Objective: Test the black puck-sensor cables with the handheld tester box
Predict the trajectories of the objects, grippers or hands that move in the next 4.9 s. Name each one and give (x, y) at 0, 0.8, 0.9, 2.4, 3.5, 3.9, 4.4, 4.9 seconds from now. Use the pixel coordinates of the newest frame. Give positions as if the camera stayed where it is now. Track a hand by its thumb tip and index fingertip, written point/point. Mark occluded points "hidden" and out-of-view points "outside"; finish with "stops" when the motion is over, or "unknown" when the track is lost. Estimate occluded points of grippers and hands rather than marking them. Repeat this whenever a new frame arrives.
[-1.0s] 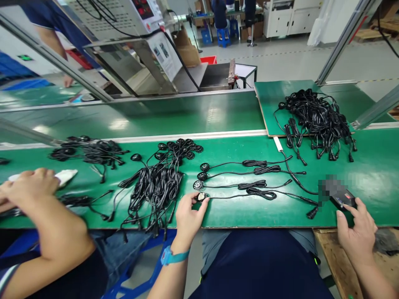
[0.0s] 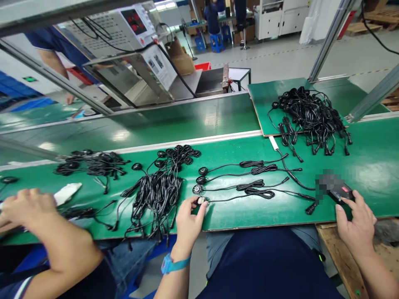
black puck-sensor cable: (257, 193) (259, 205) stops
black puck-sensor cable: (250, 185) (249, 189) (251, 190) (252, 210) (256, 217) (267, 225) (264, 201) (272, 218)
left hand: (143, 205)/(138, 201) (130, 196)/(132, 195) (132, 191)/(131, 191) (137, 186)/(131, 187) (230, 189)/(228, 189) (242, 200)/(241, 201) (246, 199)/(242, 200) (184, 187)/(178, 175)
right hand: (278, 209)/(282, 203) (279, 210)/(281, 203) (278, 210)/(282, 203) (252, 203)/(247, 199) (253, 202)/(246, 198) (255, 201)/(246, 197) (254, 202)/(247, 199) (279, 212)/(285, 207)

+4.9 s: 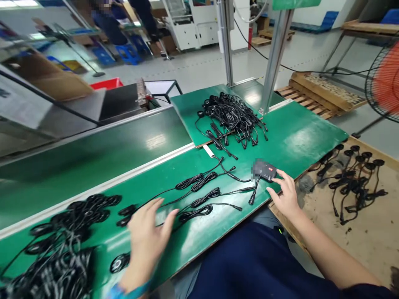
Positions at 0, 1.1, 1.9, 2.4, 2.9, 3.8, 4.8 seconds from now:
black puck-sensor cable: (204, 198) (189, 178) (194, 193) stops
black puck-sensor cable: (203, 180) (203, 180) (203, 180) (181, 174) (186, 176) (200, 181) (201, 183)
left hand: (116, 214)/(106, 203) (84, 238)/(77, 232) (52, 233)/(56, 232) (54, 225)/(52, 230) (51, 229)/(52, 232) (54, 228)/(51, 232) (55, 228)/(54, 230)
right hand: (208, 190)/(210, 183) (207, 190)/(210, 181) (208, 189)/(210, 181) (208, 189)/(210, 181) (207, 189)/(209, 181) (191, 194)/(189, 190) (187, 193)/(186, 190)

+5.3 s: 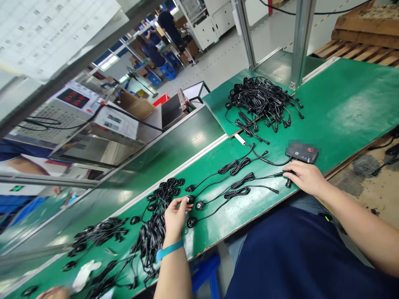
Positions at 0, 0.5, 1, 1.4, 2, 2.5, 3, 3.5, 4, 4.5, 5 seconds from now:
black puck-sensor cable: (243, 180) (243, 180) (239, 177) (194, 173) stops
black puck-sensor cable: (240, 166) (241, 164) (241, 164) (243, 175) (247, 176) (233, 161) (253, 177) (228, 154) (230, 156) (224, 156) (229, 158)
left hand: (127, 200)/(126, 202) (161, 187)/(160, 185) (215, 181)/(210, 184) (211, 161)/(211, 161) (221, 170)/(219, 172) (213, 174)/(208, 166) (139, 193)/(131, 199) (135, 193)/(131, 195) (136, 193)/(131, 195) (126, 194)/(129, 197) (124, 184)/(124, 189)
right hand: (225, 175)/(222, 173) (225, 175)/(222, 174) (227, 171)/(225, 174) (228, 169)/(224, 168) (228, 171)/(221, 169) (231, 172)/(227, 166) (251, 171)/(253, 161) stops

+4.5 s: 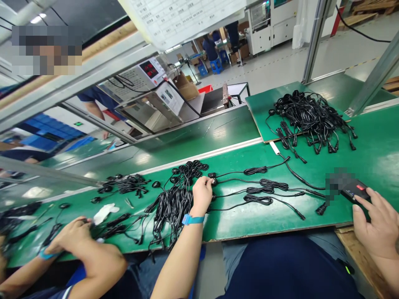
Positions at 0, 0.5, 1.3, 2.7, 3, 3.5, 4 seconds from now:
black puck-sensor cable: (273, 184) (276, 188) (261, 198) (315, 210) stops
black puck-sensor cable: (255, 170) (255, 170) (255, 170) (293, 205) (283, 194) (286, 211) (283, 184)
left hand: (149, 182)/(150, 185) (149, 172)/(147, 176) (230, 195)/(227, 186) (256, 193)/(254, 195) (259, 194)/(256, 197) (178, 173)/(168, 165) (167, 179)/(163, 175)
right hand: (295, 210)/(296, 201) (294, 209)/(295, 201) (264, 202)/(262, 195) (266, 196)/(258, 193) (268, 196)/(260, 195) (294, 207)/(300, 199) (296, 208)/(298, 199)

